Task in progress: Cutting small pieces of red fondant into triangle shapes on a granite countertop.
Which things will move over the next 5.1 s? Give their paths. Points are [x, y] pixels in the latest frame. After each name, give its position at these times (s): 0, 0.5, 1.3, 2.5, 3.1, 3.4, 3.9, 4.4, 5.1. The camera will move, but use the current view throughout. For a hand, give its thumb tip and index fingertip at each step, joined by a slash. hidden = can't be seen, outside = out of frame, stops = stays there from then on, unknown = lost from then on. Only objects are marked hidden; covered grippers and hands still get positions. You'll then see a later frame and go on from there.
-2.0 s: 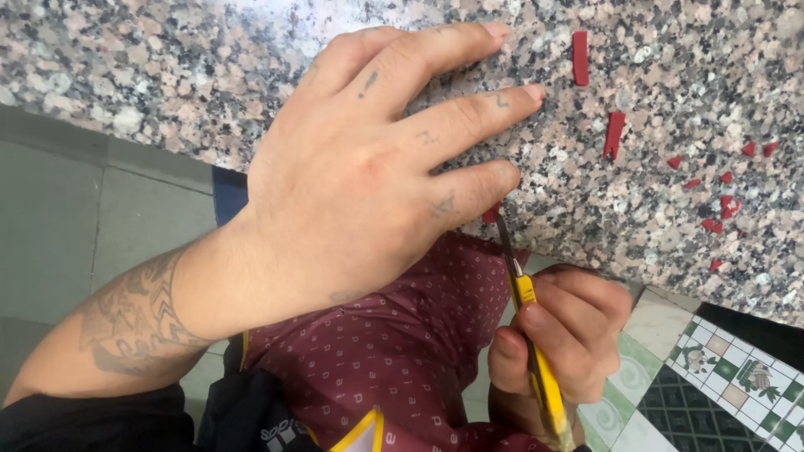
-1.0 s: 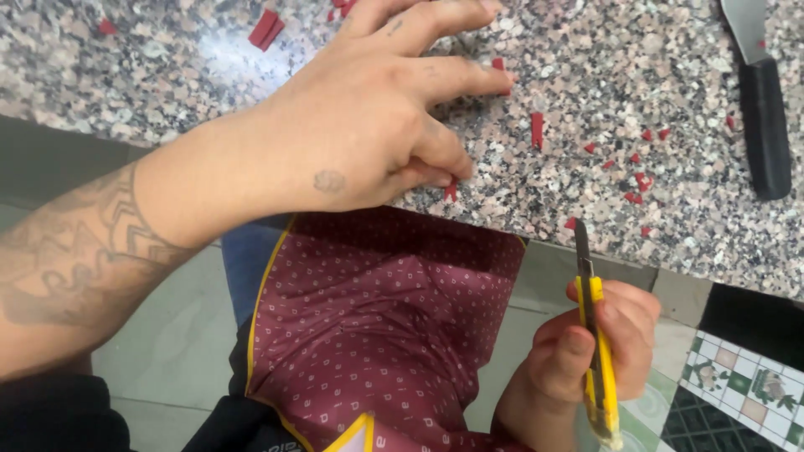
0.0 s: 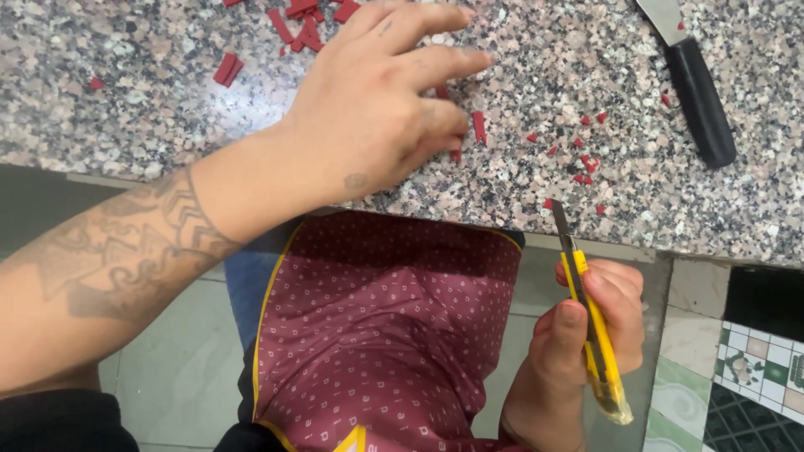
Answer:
yellow utility knife: [589, 314] [628, 329] [662, 301] [530, 187] [528, 189] [658, 148] [608, 62] stops
notched red fondant strip: [456, 149] [467, 150] [489, 152] [463, 163] [465, 162] [458, 154] [451, 173] [455, 190] outside
notched red fondant strip: [479, 127] [479, 127] [479, 127] [479, 127] [466, 156] [467, 155] [459, 174] [464, 190] outside
left hand: [449, 152]/[442, 130] [571, 256]/[607, 171] [448, 204]/[457, 164] [454, 234]/[449, 157] [458, 230]/[453, 151] [454, 213]/[440, 149] [122, 164]/[128, 123] [148, 189]/[122, 161] [100, 179]/[93, 155]
right hand: [571, 306]/[594, 276] [616, 337]/[619, 297] [631, 311]/[650, 270] [497, 187]/[494, 166] [492, 189]/[490, 169] [625, 160]/[598, 127] [512, 175]/[479, 162] [504, 178]/[470, 176] outside

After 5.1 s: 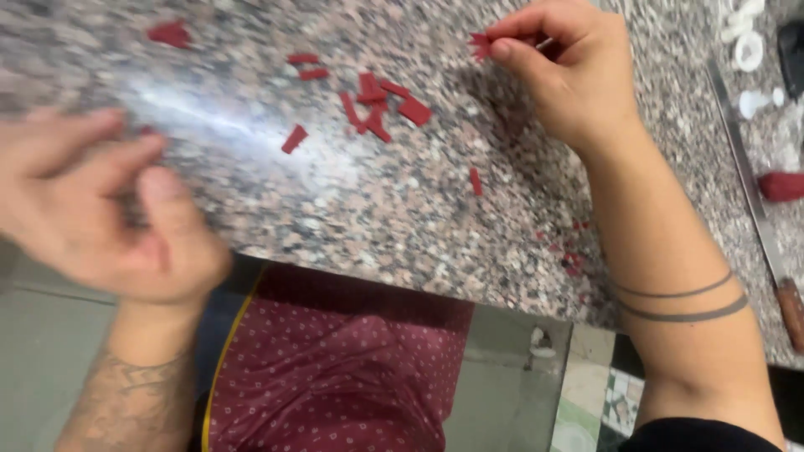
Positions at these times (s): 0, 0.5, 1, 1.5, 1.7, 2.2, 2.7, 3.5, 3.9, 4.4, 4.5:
yellow utility knife: [598, 164] [598, 164] [598, 164] [598, 164] [598, 164] [598, 164] [598, 164] [598, 164] [688, 208] [738, 308] [737, 324]
notched red fondant strip: [481, 43] outside outside outside outside outside outside outside stops
notched red fondant strip: [482, 51] outside outside outside outside outside outside outside stops
left hand: [158, 173]/[147, 144] [194, 216]/[206, 176] [189, 211]/[193, 177] [200, 200]/[203, 168] [204, 201]/[207, 170] [204, 199]/[211, 170] [203, 202]/[210, 172] [234, 215]/[227, 185] [242, 187]/[217, 163] [262, 191]/[251, 179] [302, 180]/[299, 165]
right hand: [495, 45]/[492, 34] outside outside outside outside outside outside outside [661, 241]/[697, 210] [693, 317]/[715, 311] [709, 325]/[726, 316]

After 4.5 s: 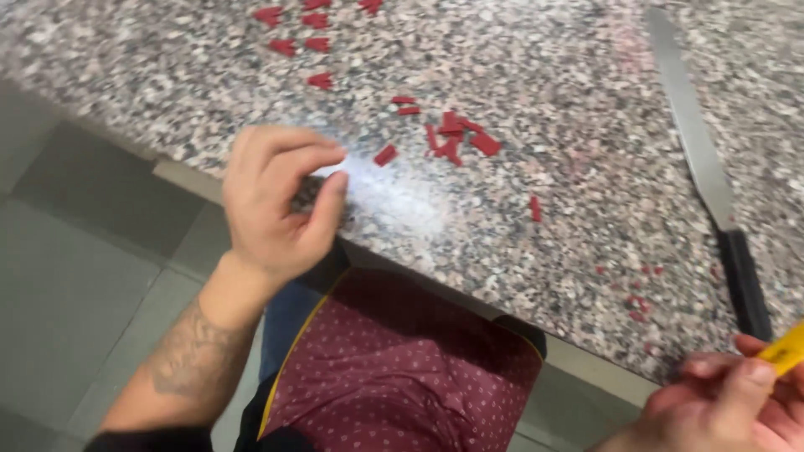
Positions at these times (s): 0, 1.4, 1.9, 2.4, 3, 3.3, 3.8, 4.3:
yellow utility knife: [781, 353] [733, 340] [732, 340] [725, 314] [716, 343] [722, 335] [726, 325] [714, 343]
red fondant strip: [431, 137] [431, 137] [426, 147] [449, 247] [458, 243] stops
left hand: [341, 170]/[335, 154] [406, 134]/[420, 116] [415, 141]/[423, 136] [431, 250]/[431, 238] [391, 127]/[391, 117] [430, 147]/[426, 125] [462, 120]/[459, 107] [393, 114]/[395, 94]
right hand: [765, 364]/[793, 359] [720, 360]/[724, 344] [717, 359]/[730, 349] [706, 341]/[723, 336] [714, 360]/[701, 351] [710, 348]/[724, 338] [709, 342]/[724, 335] [706, 359]/[695, 353]

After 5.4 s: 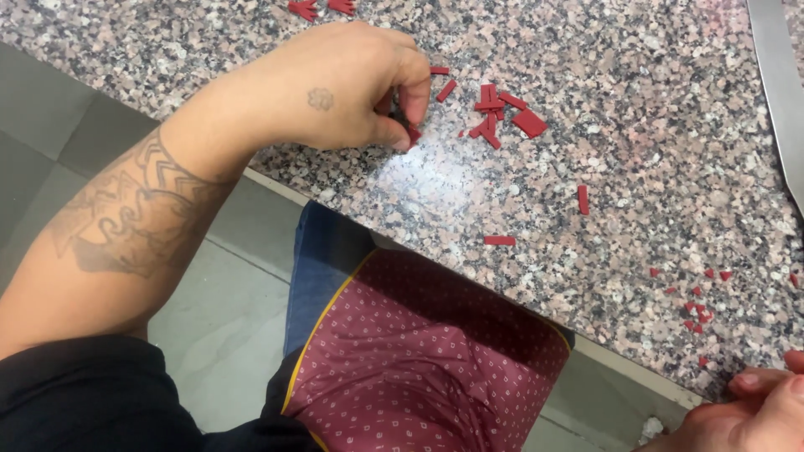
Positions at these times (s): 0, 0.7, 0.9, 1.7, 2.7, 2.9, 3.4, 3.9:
yellow utility knife: hidden [594, 285] [538, 235] [536, 225] [752, 328] outside [690, 359] outside
red fondant strip: [499, 240] [499, 240] [499, 240] [499, 240] [536, 260] [533, 263] [525, 269] [524, 271]
red fondant strip: [411, 134] [458, 141] [450, 149] [449, 158] [522, 234] [501, 241] stops
wide red fondant strip: [408, 132] [453, 138] [450, 147] [458, 158] [447, 157] stops
left hand: [403, 146]/[406, 115] [448, 139]/[465, 124] [444, 148]/[459, 131] [442, 155]/[453, 141] [501, 275]/[522, 256] [523, 276]/[532, 254] [514, 273]/[522, 257] [505, 234]/[510, 222]
right hand: [799, 389]/[789, 359] [608, 307]/[632, 291] [556, 265]/[572, 240] [548, 256]/[563, 233] [748, 377]/[775, 372] [799, 448]/outside outside/[718, 410] outside

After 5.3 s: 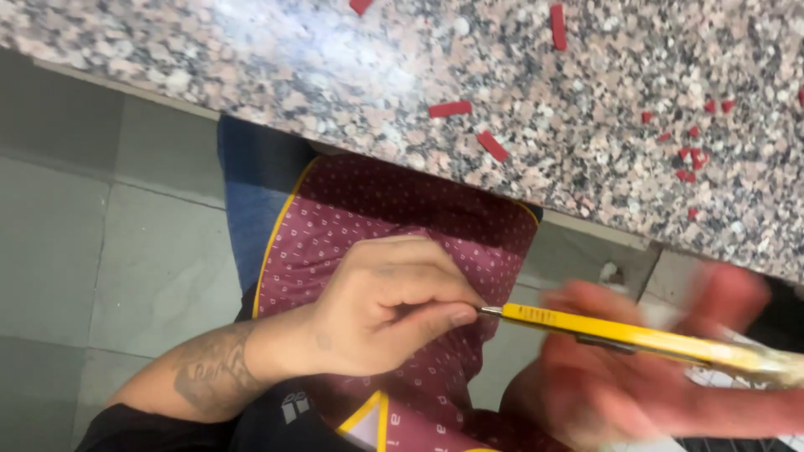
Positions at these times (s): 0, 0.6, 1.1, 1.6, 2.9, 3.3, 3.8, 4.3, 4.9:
yellow utility knife: [628, 336] [584, 319] [541, 278] [534, 275] [538, 285] [536, 299] [533, 292] [529, 282] [524, 280]
red fondant strip: [492, 146] [495, 158] [491, 168] [491, 172] [483, 170] [480, 178] hidden hidden hidden
left hand: [464, 314]/[467, 303] [479, 168]/[484, 133] [459, 166]/[472, 147] [479, 149]/[518, 58] [441, 158]/[440, 145] [465, 169]/[458, 140] [458, 172]/[480, 151] [459, 166]/[482, 134] [465, 156]/[502, 88]
right hand: [607, 360]/[754, 321] [554, 307]/[588, 277] [522, 267]/[546, 256] [519, 269]/[543, 259] [515, 275]/[538, 262] [531, 325]/[540, 281] [525, 307]/[538, 274] [517, 302]/[536, 270] [513, 296]/[530, 267]

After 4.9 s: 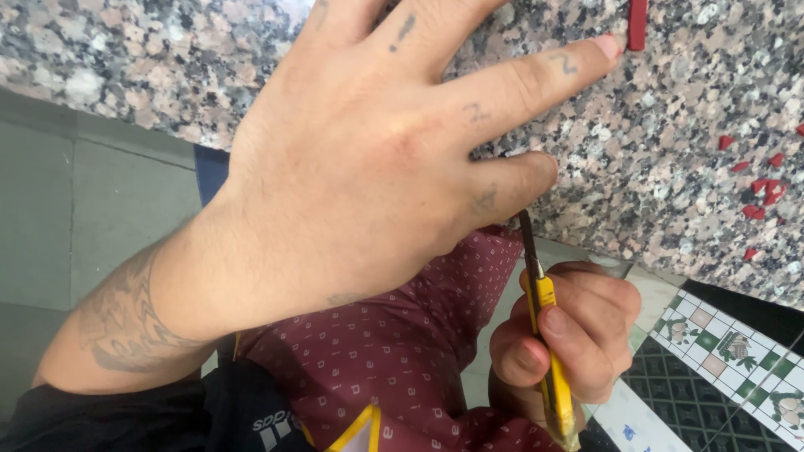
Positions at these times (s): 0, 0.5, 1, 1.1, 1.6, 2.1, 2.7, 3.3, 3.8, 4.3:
yellow utility knife: [548, 329] [546, 331] [568, 318] [562, 318] [650, 344] [678, 355] [570, 348] [544, 327] [536, 317] [536, 313]
red fondant strip: [469, 125] [469, 125] [469, 125] [469, 125] [469, 125] [469, 125] [494, 167] [499, 180] [501, 176] [504, 175]
tiny red fondant triangle: hidden hidden [546, 162] [543, 162] [644, 200] hidden hidden hidden hidden hidden
left hand: [493, 183]/[562, 95] [503, 181]/[569, 91] [481, 215]/[529, 192] [481, 208]/[511, 190] [528, 212]/[537, 190] [440, 172]/[451, 146] [470, 184]/[492, 149] [469, 169]/[477, 152] [454, 178]/[468, 159] [434, 174]/[453, 152]
right hand: [533, 348]/[556, 314] [526, 336]/[543, 309] [554, 321]/[567, 289] [550, 314]/[566, 289] [639, 345]/[663, 294] [675, 363]/[710, 321] [535, 336]/[566, 295] [512, 321]/[540, 292] [498, 314]/[534, 287] [505, 314]/[540, 284]

